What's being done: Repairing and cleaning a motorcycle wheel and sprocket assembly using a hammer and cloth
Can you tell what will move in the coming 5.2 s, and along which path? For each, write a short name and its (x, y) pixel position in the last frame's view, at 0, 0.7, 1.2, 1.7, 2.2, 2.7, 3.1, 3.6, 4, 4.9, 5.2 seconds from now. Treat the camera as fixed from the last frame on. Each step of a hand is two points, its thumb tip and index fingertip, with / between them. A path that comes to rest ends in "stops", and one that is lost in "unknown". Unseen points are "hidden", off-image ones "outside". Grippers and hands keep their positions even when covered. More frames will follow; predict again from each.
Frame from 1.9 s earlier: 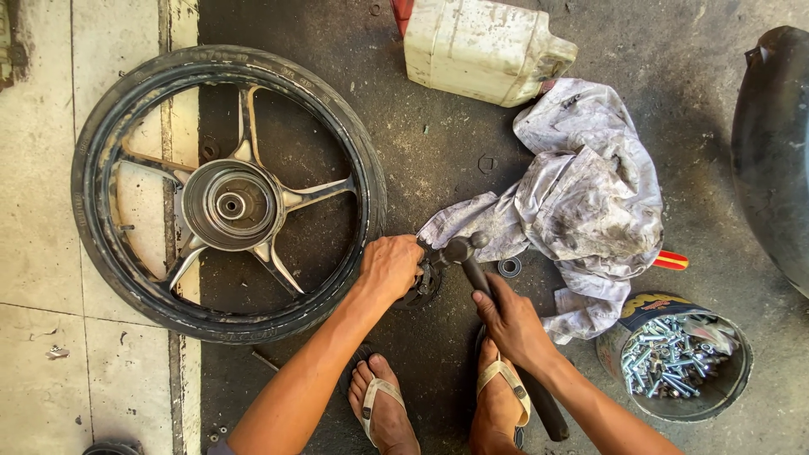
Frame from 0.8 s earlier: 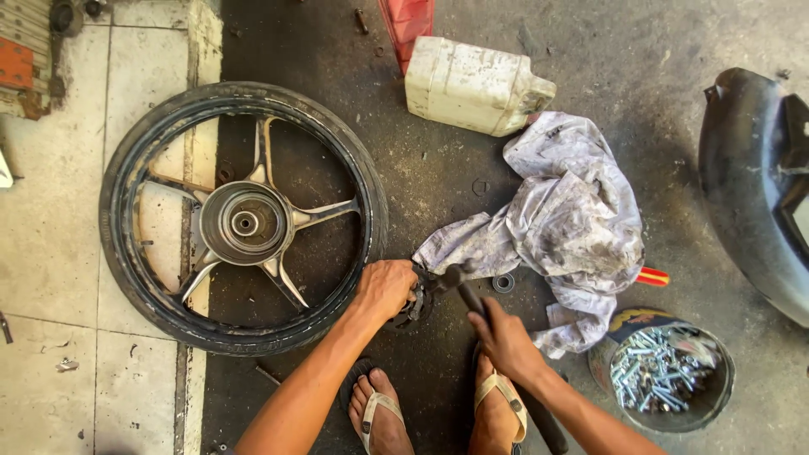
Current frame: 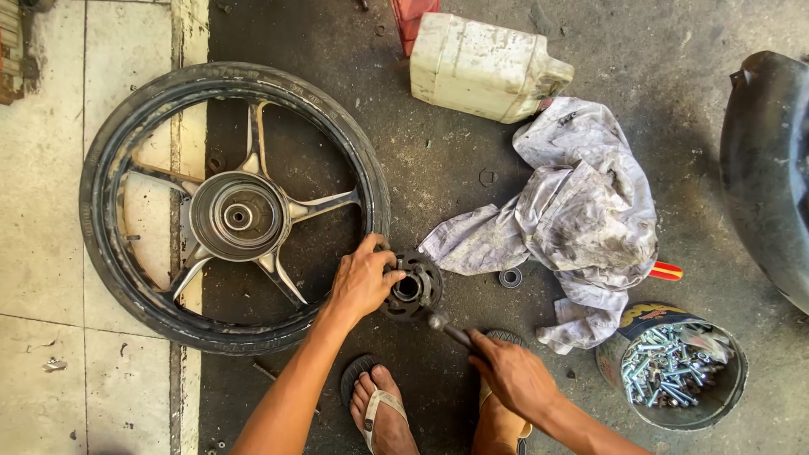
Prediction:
ball-peen hammer: (493, 358) (521, 307) (512, 321) (484, 372) (494, 368) (495, 358) (479, 302) (501, 273) (510, 264) (514, 327) (516, 328)
dark sprocket with hub: (407, 287) (416, 292) (415, 290) (412, 301) (410, 306) (412, 305) (409, 306) (408, 302) (406, 307) (407, 318) (409, 316)
short metal punch rod: (396, 263) (395, 278) (399, 282) hidden hidden hidden hidden hidden hidden (390, 308) (393, 305)
left hand: (400, 275)/(389, 267) (411, 276)/(396, 274) (419, 277)/(398, 281) (415, 294)/(401, 287) (408, 293)/(397, 292) (409, 291)/(399, 288) (408, 292)/(397, 282) (406, 290)/(403, 288) (406, 299)/(402, 296) (412, 308)/(392, 308) (407, 307)/(394, 307)
right hand: (475, 355)/(471, 331) (500, 303)/(501, 274) (496, 324)/(494, 304) (475, 378)/(468, 352) (480, 374)/(475, 354) (477, 361)/(472, 348) (461, 301)/(460, 294) (459, 255)/(460, 248) (466, 255)/(472, 246) (491, 328)/(497, 322) (493, 331)/(499, 324)

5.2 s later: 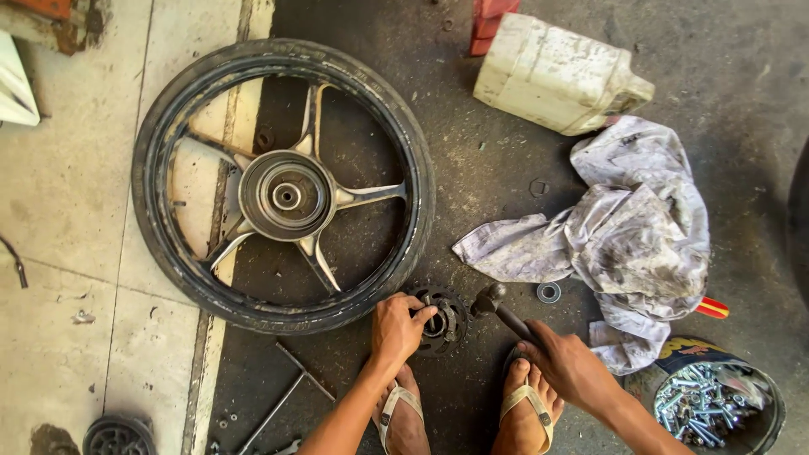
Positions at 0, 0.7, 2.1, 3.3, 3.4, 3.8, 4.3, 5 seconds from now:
ball-peen hammer: (544, 348) (508, 328) (499, 263) (523, 318) (515, 307) (535, 328) (545, 359) (551, 342)
short metal punch rod: (418, 310) hidden hidden hidden (406, 299) (412, 302) (437, 295) (433, 289)
left hand: (433, 313)/(419, 312) (436, 308)/(418, 313) (425, 318)/(416, 317) (435, 319)/(429, 315) (417, 314)/(410, 312) (421, 309)/(411, 305) (445, 301)/(433, 295) (446, 301)/(431, 296)
right hand: (520, 348)/(525, 342) (484, 333)/(492, 327) (455, 263)/(466, 257) (484, 303)/(498, 306) (480, 300)/(491, 300) (518, 325)/(524, 324) (526, 363)/(536, 357) (535, 343)/(547, 340)

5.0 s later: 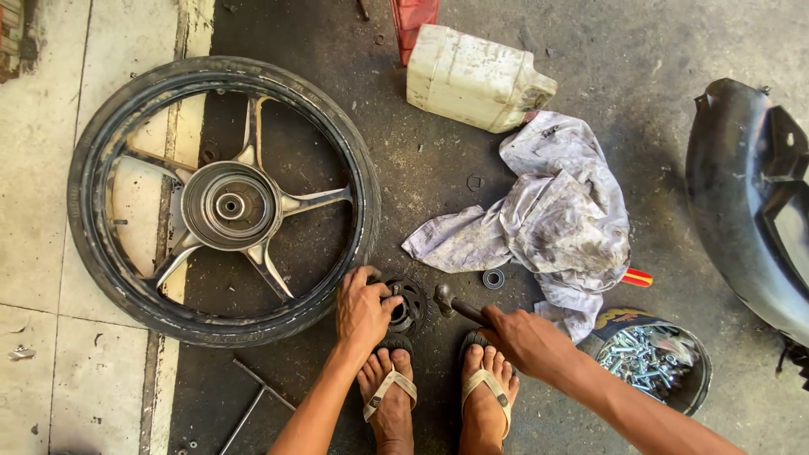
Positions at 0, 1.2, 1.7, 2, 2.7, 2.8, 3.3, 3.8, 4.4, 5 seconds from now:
ball-peen hammer: (499, 329) (485, 263) (491, 268) (505, 297) (477, 374) (476, 369) (491, 328) (471, 312) (461, 248) (456, 303)
dark sprocket with hub: (394, 307) (398, 309) (399, 300) (400, 314) (389, 320) (390, 322) (392, 322) (391, 320) (385, 323) (384, 330)
left hand: (400, 300)/(386, 296) (397, 297)/(389, 293) (400, 296)/(390, 294) (402, 303)/(391, 301) (398, 309)/(388, 303) (396, 311)/(384, 305) (392, 311)/(381, 310) (391, 309)/(383, 309) (385, 310)/(379, 308) (383, 316)/(377, 313)
right hand: (485, 331)/(497, 327) (445, 244)/(450, 247) (449, 250)/(455, 260) (460, 279)/(479, 286) (461, 377)/(475, 370) (461, 374)/(476, 367) (471, 334)/(488, 333) (447, 314)/(461, 321) (430, 242)/(431, 253) (430, 300)/(451, 307)

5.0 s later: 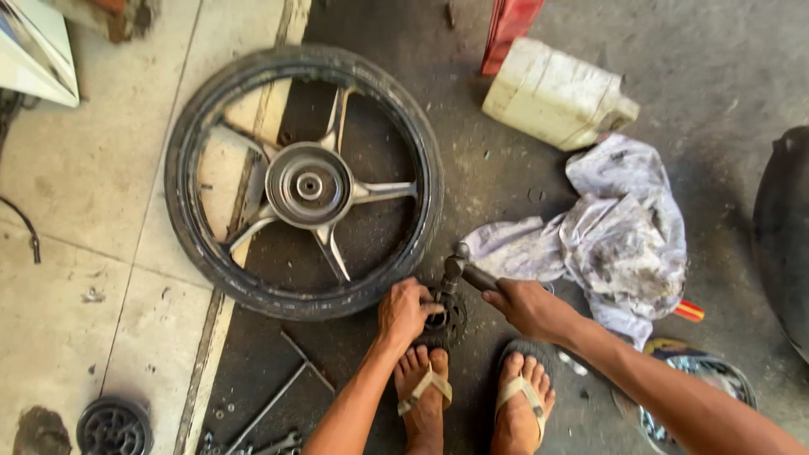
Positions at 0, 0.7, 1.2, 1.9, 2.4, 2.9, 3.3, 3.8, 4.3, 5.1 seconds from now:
ball-peen hammer: (516, 301) (537, 347) (542, 349) (554, 336) (587, 280) (531, 339) (532, 318) (524, 353) (543, 344) (553, 335)
dark sprocket with hub: (436, 317) (446, 300) (446, 303) (443, 302) (445, 301) (436, 304) (429, 311) (429, 313) (435, 312) (451, 311)
short metal punch rod: hidden hidden hidden hidden hidden hidden (424, 287) (428, 292) (432, 281) (463, 286)
left hand: (438, 304)/(431, 300) (456, 294)/(452, 287) (457, 290)/(447, 285) (450, 292)/(446, 287) (449, 293)/(445, 287) (443, 296)/(436, 290) (436, 300)/(423, 293) (436, 302)/(424, 296) (434, 290)/(427, 280) (463, 296)/(457, 287)
right hand: (491, 294)/(509, 304) (520, 347)/(532, 353) (518, 348)/(531, 357) (518, 312)/(531, 328) (562, 266)/(550, 279) (514, 300)/(512, 311) (509, 313)/(521, 318) (507, 353)/(523, 352) (524, 342)/(541, 350) (537, 332)/(550, 340)

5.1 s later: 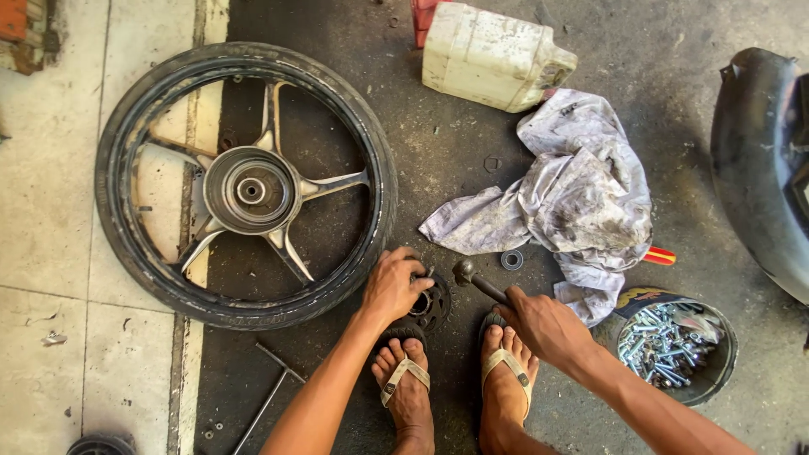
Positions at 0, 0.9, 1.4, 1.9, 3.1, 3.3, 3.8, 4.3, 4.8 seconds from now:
ball-peen hammer: (521, 311) (519, 308) (515, 314) (509, 325) (515, 311) (514, 317) (508, 338) (527, 326) (533, 332)
short metal punch rod: (427, 273) hidden hidden hidden hidden hidden (421, 280) (415, 285) (406, 295)
left hand: (429, 284)/(423, 275) (425, 291)/(414, 288) (428, 292)/(416, 285) (422, 294)/(415, 287) (421, 299)/(412, 291) (434, 297)/(422, 294) (423, 288)/(418, 272) (415, 292)/(409, 277) (409, 295)/(398, 289)
right hand: (504, 311)/(519, 316) (497, 308)/(513, 318) (482, 302)/(496, 315) (478, 301)/(488, 319) (493, 307)/(508, 315) (496, 320)/(514, 326) (493, 342)/(510, 340) (512, 330)/(532, 340) (521, 336)/(539, 346)

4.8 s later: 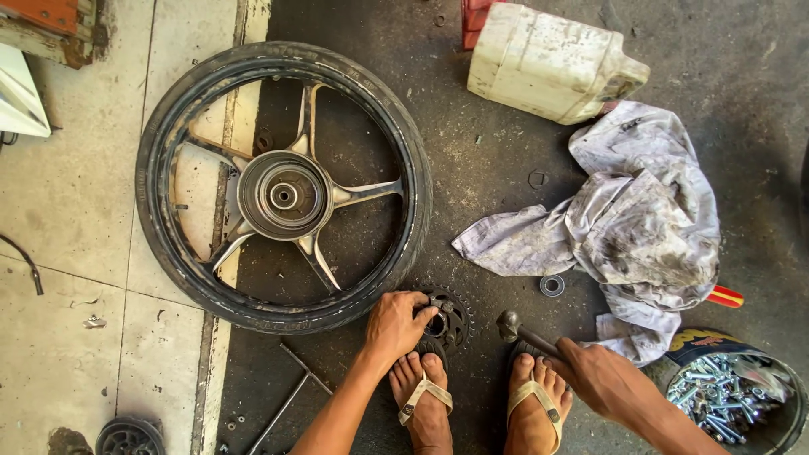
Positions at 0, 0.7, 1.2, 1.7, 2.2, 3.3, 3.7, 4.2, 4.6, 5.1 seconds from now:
ball-peen hammer: (565, 359) (573, 343) (578, 368) (578, 368) (578, 368) (578, 368) (578, 368) (578, 368) (578, 368) (605, 365)
dark sprocket with hub: (436, 324) (449, 315) (449, 315) (455, 314) (479, 284) stops
small round ball bearing: (551, 284) (551, 284) (552, 309) (560, 300) (471, 297) (471, 295) (472, 295) (477, 291) (471, 293) (476, 286)
short metal punch rod: (430, 303) (410, 287) (327, 337) stops
left hand: (434, 309)/(422, 300) (407, 298)/(395, 291) (355, 350)/(343, 339) (428, 329)/(415, 310) (437, 306)/(427, 287) (446, 313)/(435, 290) (444, 313)/(432, 290) (444, 312)/(431, 289) (446, 314)/(434, 290) (480, 302)/(474, 260)
right hand: (551, 362)/(570, 374) (554, 348)/(565, 336) (558, 313)/(575, 282) (551, 308)/(570, 282) (489, 307)/(485, 275) (489, 303)/(487, 276) (495, 305)/(480, 270) (495, 305)/(485, 259) (496, 305)/(478, 262) (552, 346)/(557, 326)

